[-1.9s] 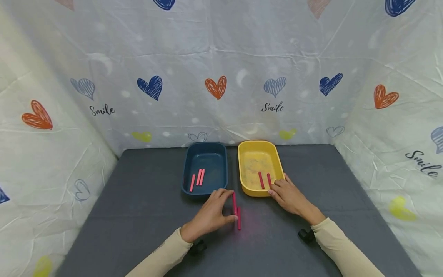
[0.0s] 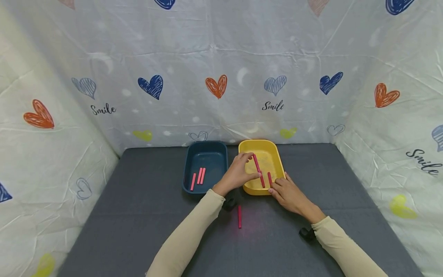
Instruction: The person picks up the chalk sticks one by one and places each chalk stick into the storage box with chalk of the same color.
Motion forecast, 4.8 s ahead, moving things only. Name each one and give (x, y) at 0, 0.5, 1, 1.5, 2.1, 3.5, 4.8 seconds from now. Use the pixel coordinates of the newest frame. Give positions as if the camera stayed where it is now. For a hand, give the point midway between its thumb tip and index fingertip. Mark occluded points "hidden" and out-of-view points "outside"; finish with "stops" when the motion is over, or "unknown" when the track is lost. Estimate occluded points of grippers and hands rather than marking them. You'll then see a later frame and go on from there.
dark pink chalk stick: (256, 163) (262, 162) (266, 164) (265, 169) (265, 170) (265, 175) (265, 175)
left hand: (243, 164) (249, 162) (253, 164) (252, 168) (253, 171) (244, 162) (227, 189)

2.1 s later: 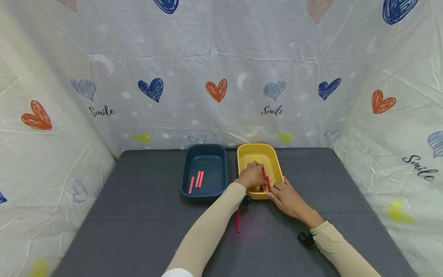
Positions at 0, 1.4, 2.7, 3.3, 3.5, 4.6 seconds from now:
left hand: (251, 174) (243, 165) (226, 193) (224, 208) (225, 213) (226, 220)

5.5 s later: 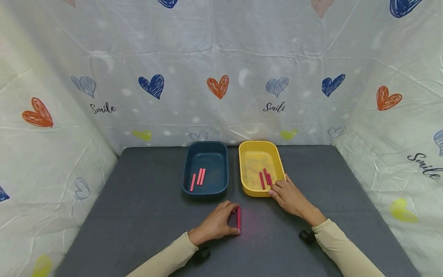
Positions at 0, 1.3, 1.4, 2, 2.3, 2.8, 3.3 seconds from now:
dark pink chalk stick: (239, 219) (240, 194) (240, 192) (248, 176) (254, 169) (259, 164) (262, 162)
left hand: (227, 217) (228, 193) (228, 191) (235, 176) (241, 170) (246, 165) (249, 162)

